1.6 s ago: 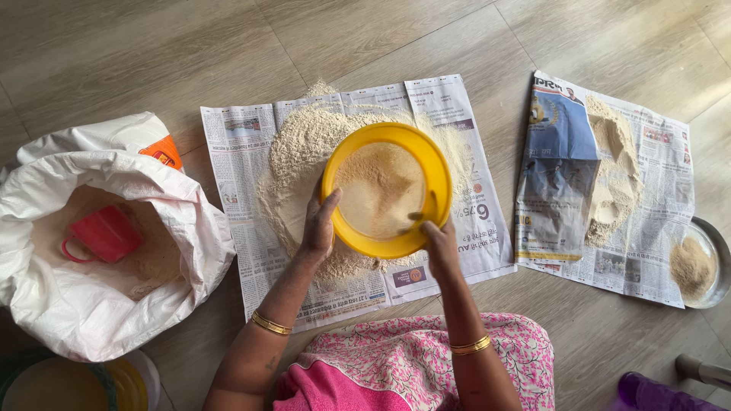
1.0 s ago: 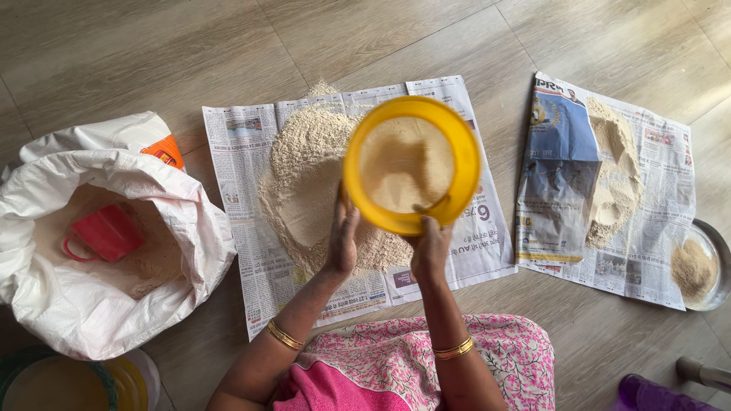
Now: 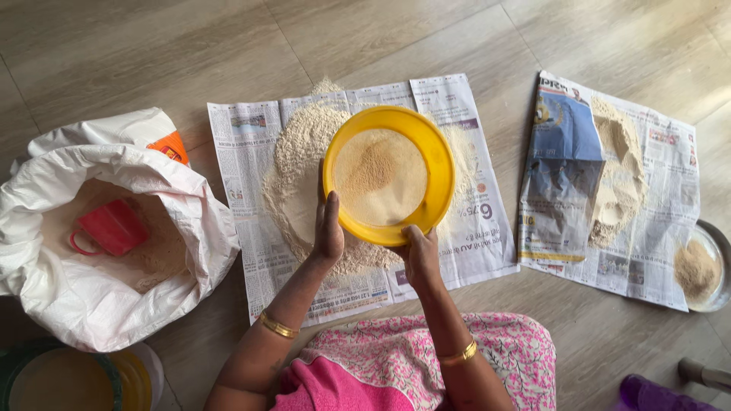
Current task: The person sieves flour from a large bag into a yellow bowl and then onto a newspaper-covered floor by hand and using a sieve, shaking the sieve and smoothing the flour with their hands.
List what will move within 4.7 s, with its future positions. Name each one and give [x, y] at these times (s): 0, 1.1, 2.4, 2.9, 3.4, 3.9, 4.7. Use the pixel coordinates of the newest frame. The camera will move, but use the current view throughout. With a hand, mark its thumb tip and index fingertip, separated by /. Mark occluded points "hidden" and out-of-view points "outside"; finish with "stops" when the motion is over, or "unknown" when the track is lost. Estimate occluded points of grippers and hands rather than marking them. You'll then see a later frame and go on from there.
yellow round sieve: [388, 176] [390, 196] [387, 208] [390, 201] [384, 157] [375, 117] [372, 119]
left hand: [334, 194]/[326, 164] [322, 254]/[296, 198] [311, 248]/[301, 197] [326, 243]/[310, 193] [319, 201]/[302, 157] [299, 150]/[294, 119] [303, 152]/[278, 96]
right hand: [407, 226]/[404, 212] [475, 226]/[476, 198] [456, 213]/[460, 207] [518, 209]/[544, 185] [498, 184]/[493, 163] [462, 139]/[449, 119] [397, 155]/[406, 130]

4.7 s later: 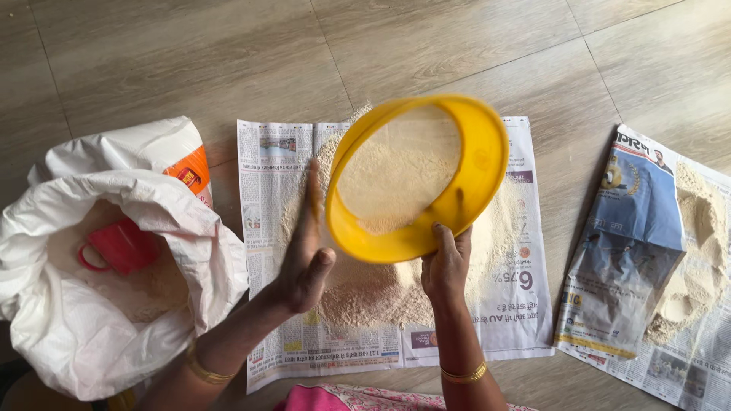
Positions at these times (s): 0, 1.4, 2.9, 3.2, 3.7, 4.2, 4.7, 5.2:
yellow round sieve: [415, 179] [390, 247] outside outside [714, 327] outside outside [567, 287]
left hand: [325, 255]/[309, 171] [309, 321]/[277, 281] outside outside [597, 385]/[622, 311] outside/[523, 406] outside [525, 311]/[498, 269]
right hand: [436, 225]/[451, 196] [493, 320]/[501, 291] unknown

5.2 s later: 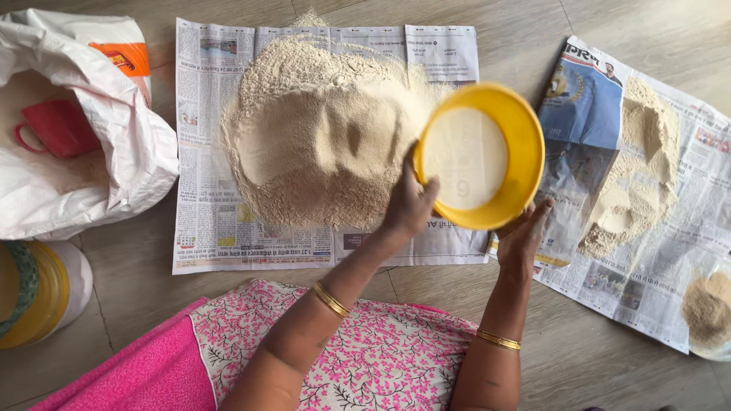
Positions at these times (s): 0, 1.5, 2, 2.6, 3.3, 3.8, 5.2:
yellow round sieve: [480, 155] [448, 151] [430, 166] [438, 135] stops
left hand: [437, 177]/[416, 140] [284, 130]/[289, 114] [333, 109]/[359, 105] [310, 118]/[338, 123] [290, 89]/[318, 89] [286, 90]/[305, 95] [673, 239]/outside
right hand: [544, 205]/[523, 189] [463, 198]/[459, 190] [459, 211]/[490, 196] [341, 157]/[346, 161] [310, 137]/[303, 106] [360, 133]/[366, 101] outside

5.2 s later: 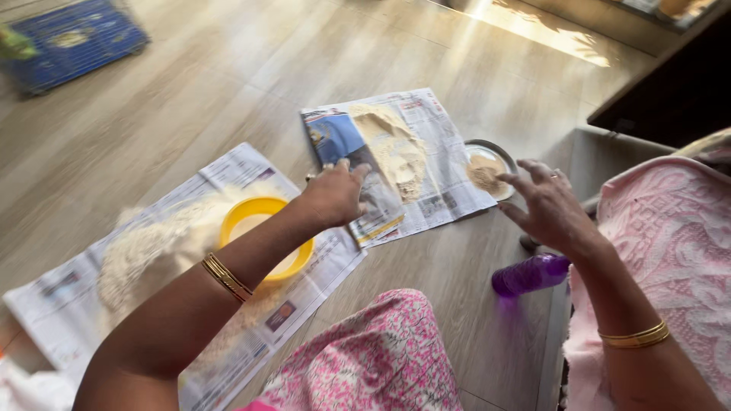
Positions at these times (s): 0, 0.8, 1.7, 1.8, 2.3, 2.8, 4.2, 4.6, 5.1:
left hand: [368, 211]/[364, 166] [635, 133]/[642, 80] [488, 99]/[503, 50] [465, 111]/[479, 51] [424, 197]/[417, 106] [480, 313]/[466, 150] [416, 91]/outside [401, 140]/[439, 113] [443, 164]/[438, 173]
right hand: [498, 206]/[497, 174] [556, 162]/[570, 133] [545, 163]/[549, 141] [546, 170]/[547, 146] [513, 267]/[534, 222] [599, 337]/[625, 255] [622, 68]/[636, 10] outside outside

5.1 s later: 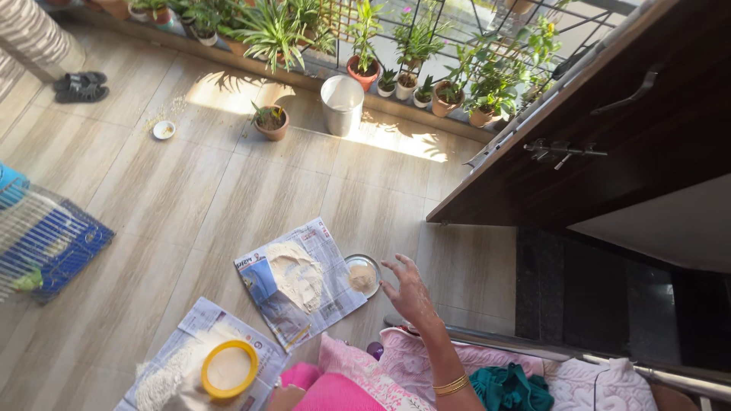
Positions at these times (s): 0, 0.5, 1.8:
left hand: [303, 394]/[307, 388] [316, 362]/[311, 365] [364, 209]/[361, 210]
right hand: [382, 285]/[384, 263] [425, 264]/[429, 244] [418, 140]/[420, 128]

